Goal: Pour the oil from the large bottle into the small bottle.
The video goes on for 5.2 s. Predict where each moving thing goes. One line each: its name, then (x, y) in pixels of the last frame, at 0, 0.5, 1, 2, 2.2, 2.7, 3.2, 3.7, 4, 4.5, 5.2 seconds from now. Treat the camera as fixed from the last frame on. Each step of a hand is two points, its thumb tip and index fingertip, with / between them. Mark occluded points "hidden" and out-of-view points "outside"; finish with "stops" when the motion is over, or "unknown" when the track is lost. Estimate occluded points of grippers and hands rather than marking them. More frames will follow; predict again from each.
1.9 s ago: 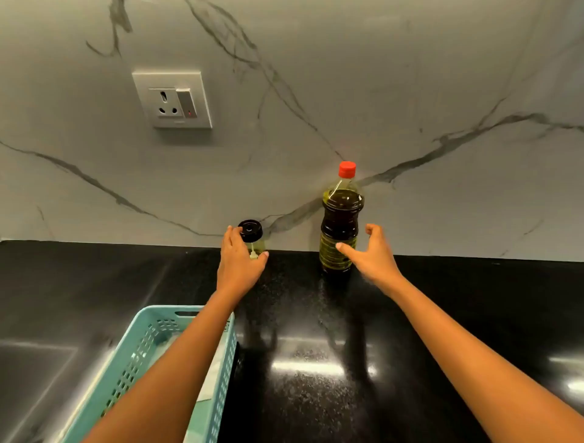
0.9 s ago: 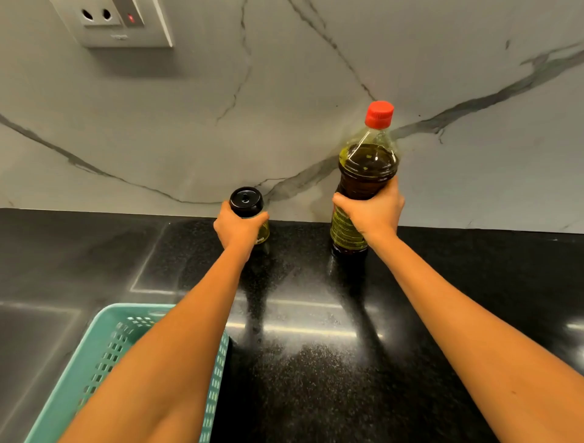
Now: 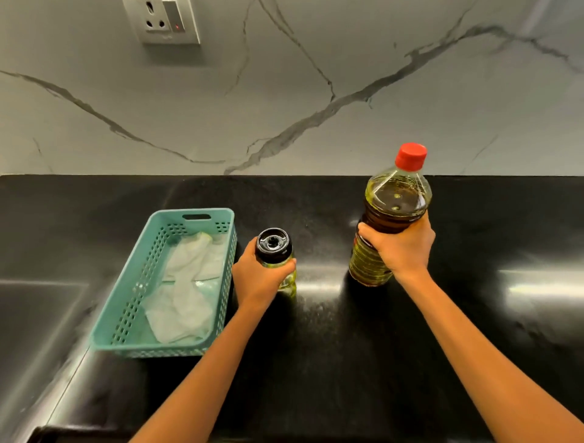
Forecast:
large plastic oil bottle: (390, 219) (416, 261) (418, 264) (418, 264) (418, 264) (418, 264) (418, 264) (418, 264) (419, 275) (425, 268) (423, 266)
small glass oil bottle: (277, 265) (285, 302) stops
black stopper cap: (273, 242) (280, 276) (283, 276) (279, 272) (311, 244) (341, 286) (336, 286) (343, 285) stops
red bottle cap: (412, 153) (447, 190) (452, 193) (452, 193) (452, 193) (452, 193) (452, 193) (446, 193) (443, 194) (445, 191) (468, 230)
left hand: (295, 263)/(274, 244) (305, 302)/(281, 278) (308, 307)/(282, 280) (304, 306)/(281, 282) (307, 307)/(282, 285) (306, 306)/(279, 282) (306, 306)/(252, 265) (433, 255)/(402, 204) (458, 241)/(438, 208) (471, 230)/(450, 199) (464, 232)/(440, 194)
right hand: (363, 227)/(399, 199) (385, 260)/(431, 229) (378, 257)/(442, 222) (290, 265)/(277, 262) (325, 257)/(318, 250) (350, 296)/(347, 289) (344, 296)/(343, 282) (430, 205)/(455, 181) (434, 197)/(451, 188) (454, 201)/(435, 173) (465, 246)/(475, 231)

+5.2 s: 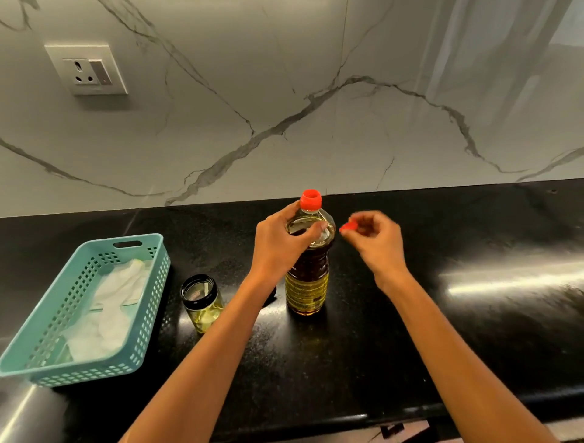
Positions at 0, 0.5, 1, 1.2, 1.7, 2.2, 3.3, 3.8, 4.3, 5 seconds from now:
large plastic oil bottle: (308, 258) (309, 259) (314, 261) (312, 259) (306, 260) (280, 261) (293, 251) (293, 251) (297, 256) (298, 246)
red bottle cap: (349, 227) (349, 301) hidden hidden hidden hidden hidden hidden hidden hidden
left hand: (324, 224)/(309, 198) (324, 225)/(305, 201) (287, 252)/(251, 219) (235, 282)/(196, 255) (220, 300)/(192, 277) (221, 300)/(198, 277) (193, 294)/(187, 272) (187, 293)/(192, 274) stops
right hand: (340, 238)/(346, 226) (347, 310)/(353, 304) (303, 286)/(329, 237) (290, 275)/(317, 235) (283, 260)/(312, 230) (257, 284)/(272, 242) (274, 278)/(266, 239) (277, 275)/(266, 239) (280, 274)/(269, 241) (282, 260)/(267, 234)

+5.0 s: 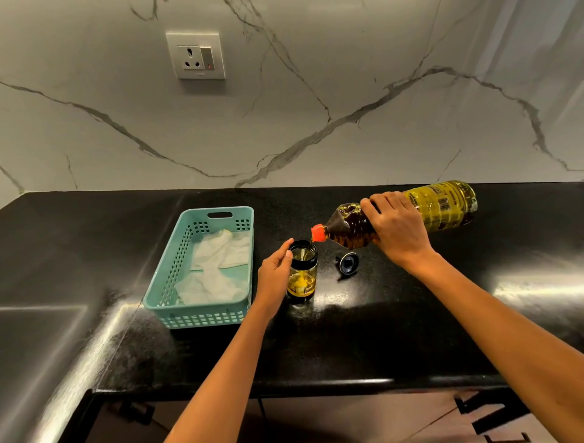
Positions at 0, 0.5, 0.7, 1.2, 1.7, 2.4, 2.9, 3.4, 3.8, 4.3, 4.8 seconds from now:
large plastic oil bottle: (400, 215) (397, 208) (396, 206) (395, 202) (393, 202) stops
right hand: (379, 229)/(370, 202) (379, 224)/(367, 196) (378, 222)/(366, 193) (377, 216)/(364, 190) (375, 217)/(363, 190) (376, 216)/(363, 189) (373, 216)/(361, 190) (370, 213)/(359, 189) stops

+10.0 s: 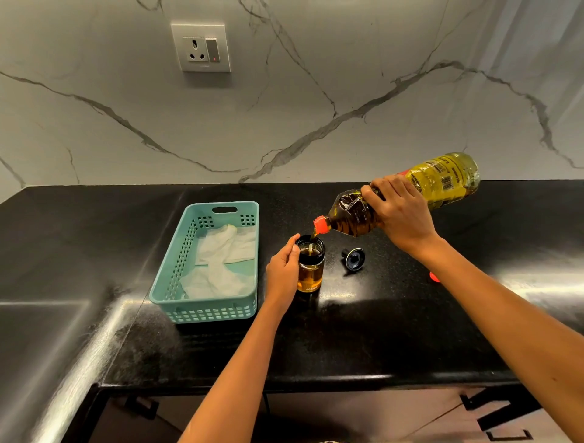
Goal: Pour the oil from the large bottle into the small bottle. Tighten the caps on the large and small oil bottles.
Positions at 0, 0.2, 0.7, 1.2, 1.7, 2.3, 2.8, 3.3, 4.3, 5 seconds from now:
large plastic oil bottle: (401, 196) (400, 198) (401, 200) (399, 204) (393, 216) (387, 214) (409, 228) (423, 231) stops
black stopper cap: (354, 258) (354, 258) (354, 258) (354, 258) (354, 258) (354, 258) (354, 258) (354, 258) (352, 257) (318, 233)
right hand: (377, 211)/(370, 186) (378, 213)/(370, 187) (380, 216)/(371, 189) (378, 219)/(370, 190) (367, 234)/(376, 195) (359, 224)/(383, 190) (388, 218)/(422, 196) (402, 223)/(464, 202) (355, 260)/(356, 254) (332, 229)/(321, 223)

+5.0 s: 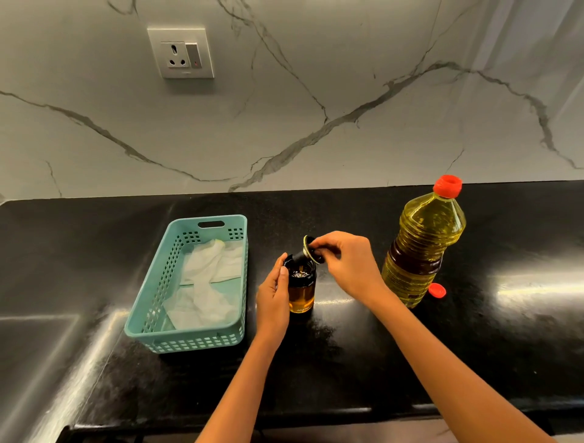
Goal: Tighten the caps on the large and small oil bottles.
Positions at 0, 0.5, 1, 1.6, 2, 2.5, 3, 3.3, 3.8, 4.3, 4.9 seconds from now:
black stopper cap: (308, 251) (291, 265) stops
red bottle cap: (437, 290) (437, 290) (437, 290) (437, 290) (443, 287) (457, 253) (473, 172) (460, 177) (451, 181) (442, 179) (443, 183)
left hand: (286, 268)/(286, 251) (293, 286)/(287, 252) (298, 285)/(285, 251) (421, 230)/(399, 188) (462, 203)/(441, 190) (458, 208)/(436, 191) (461, 211)/(441, 187) (458, 211)/(433, 187) (457, 215)/(431, 191) (457, 213)/(432, 186) (453, 229)/(426, 194)
right hand: (322, 248)/(310, 242) (300, 267)/(289, 261) (302, 264)/(289, 260) (463, 220)/(472, 204) (440, 291)/(435, 272) (449, 255)/(445, 236) (455, 183)/(462, 169) (442, 183)/(450, 169) (433, 186)/(435, 167) (442, 179)/(433, 164) (438, 200)/(425, 187)

